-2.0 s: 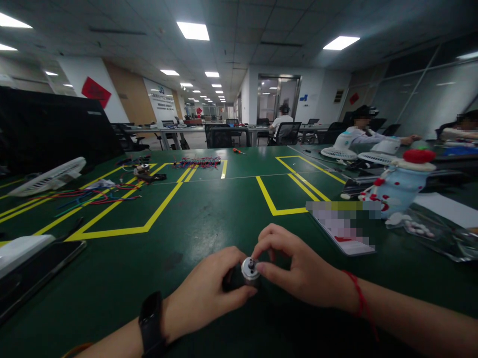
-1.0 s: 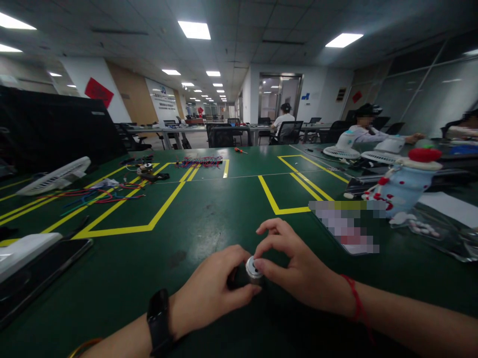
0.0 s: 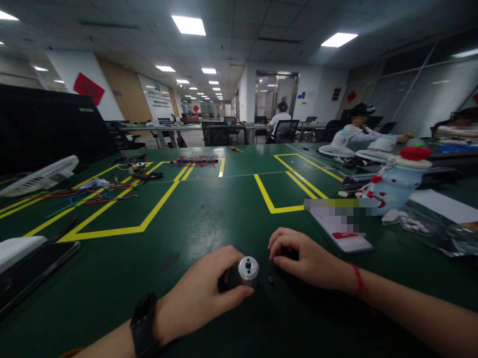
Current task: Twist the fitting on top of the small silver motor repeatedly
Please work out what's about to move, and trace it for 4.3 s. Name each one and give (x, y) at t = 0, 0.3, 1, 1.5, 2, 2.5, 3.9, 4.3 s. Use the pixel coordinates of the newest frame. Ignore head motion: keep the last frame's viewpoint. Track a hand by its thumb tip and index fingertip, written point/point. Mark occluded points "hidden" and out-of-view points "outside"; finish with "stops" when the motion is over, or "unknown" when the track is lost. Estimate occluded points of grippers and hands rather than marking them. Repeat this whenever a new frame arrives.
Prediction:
small metal ring fitting: (270, 279) (257, 254) (249, 266) (249, 266) (258, 245) (251, 266) stops
right hand: (277, 266)/(272, 265) (260, 264)/(257, 261) (265, 251)/(253, 240) (270, 246)/(266, 246) (261, 253)/(261, 252) (279, 242)/(274, 244) (275, 232)/(268, 231) (264, 260)/(260, 253)

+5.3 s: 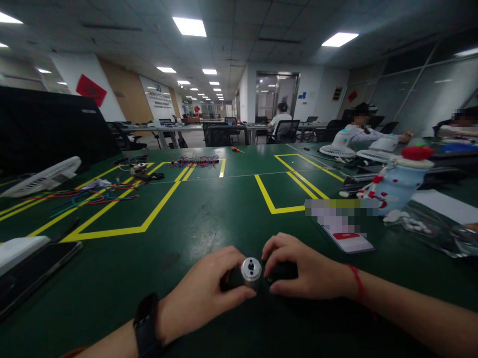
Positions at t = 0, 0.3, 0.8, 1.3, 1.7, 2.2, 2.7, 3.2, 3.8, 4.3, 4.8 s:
small metal ring fitting: (269, 281) (249, 264) (251, 267) (254, 249) (269, 280) (272, 280) (248, 266) (251, 267) (251, 267) (265, 276) (268, 280)
right hand: (273, 284)/(269, 272) (254, 267)/(251, 262) (271, 253)/(270, 254) (260, 254)/(258, 254) (275, 287)/(270, 283) (276, 264)/(271, 259) (254, 271)/(249, 265) (274, 231)/(265, 226) (262, 259)/(258, 249) (272, 283)/(267, 278) (281, 227)/(276, 231)

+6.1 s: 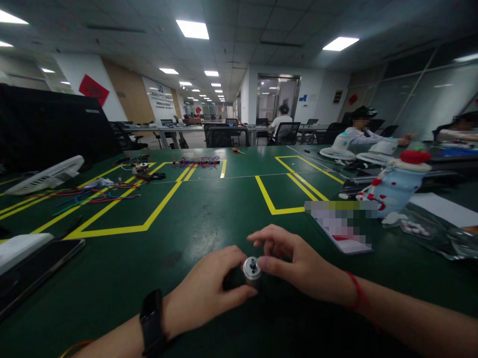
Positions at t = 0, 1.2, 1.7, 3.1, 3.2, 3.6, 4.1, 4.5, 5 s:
small metal ring fitting: (253, 265) (269, 280) (252, 265) (252, 265) (252, 265) (252, 265) (268, 275) stops
right hand: (261, 259)/(253, 240) (274, 283)/(270, 278) (283, 228)/(280, 233) (281, 219)/(277, 227) (279, 223)/(276, 229) (259, 262)/(255, 253) (274, 280)/(268, 274) (276, 285)/(266, 277) (285, 224)/(280, 226)

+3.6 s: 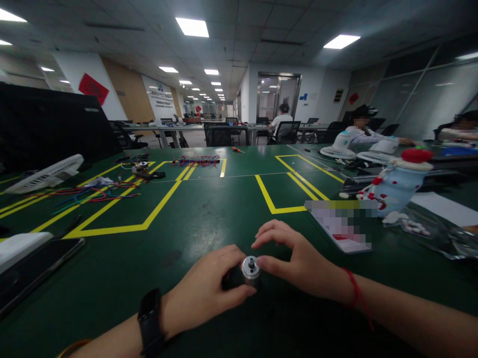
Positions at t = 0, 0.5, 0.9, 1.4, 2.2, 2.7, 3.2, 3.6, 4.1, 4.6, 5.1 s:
small metal ring fitting: (252, 265) (268, 275) (268, 278) (269, 278) (251, 264) (252, 265) (252, 265) (258, 245) (269, 282) (269, 282) (253, 260)
right hand: (258, 262)/(255, 252) (273, 280)/(268, 274) (276, 284)/(266, 277) (285, 223)/(280, 226) (256, 267)/(251, 262) (272, 238)/(269, 237) (269, 257)/(260, 257) (263, 254)/(260, 254) (274, 257)/(266, 250) (276, 256)/(270, 248) (259, 264)/(258, 260)

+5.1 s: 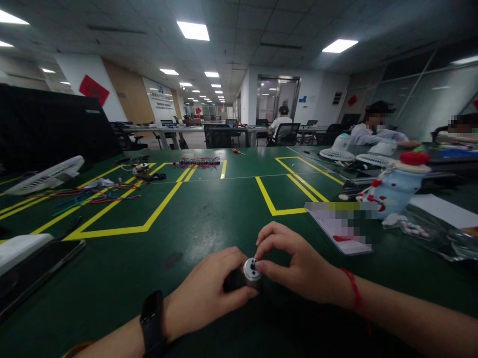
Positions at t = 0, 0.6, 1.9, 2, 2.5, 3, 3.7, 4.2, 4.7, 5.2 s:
small metal ring fitting: (255, 262) (253, 267) (268, 278) (269, 281) (271, 279) (265, 259) (256, 264) (255, 267) (255, 267) (267, 263)
right hand: (261, 266)/(260, 261) (277, 228)/(275, 232) (276, 287)/(269, 280) (276, 290)/(267, 282) (289, 219)/(282, 223) (268, 264)/(269, 262) (262, 269)/(260, 265) (285, 215)/(282, 222) (271, 246)/(269, 243) (271, 266)/(267, 264)

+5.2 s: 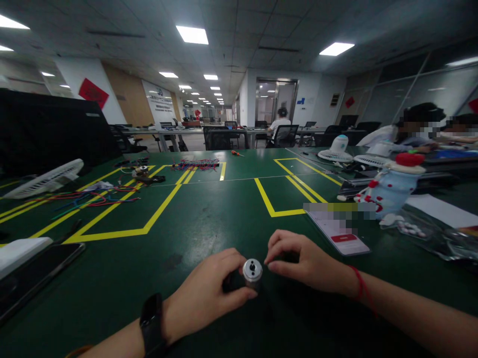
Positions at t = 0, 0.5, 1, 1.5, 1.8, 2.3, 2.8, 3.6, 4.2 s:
small metal ring fitting: (265, 264) (269, 282) (268, 282) (253, 264) (253, 267) (253, 267) (262, 246) (270, 284) (269, 283)
right hand: (269, 266)/(266, 264) (285, 225)/(281, 230) (274, 285)/(270, 273) (259, 265)/(253, 258) (283, 220)/(279, 224) (276, 233)/(273, 236) (266, 255)/(264, 254) (274, 258)/(272, 259) (275, 286)/(270, 275)

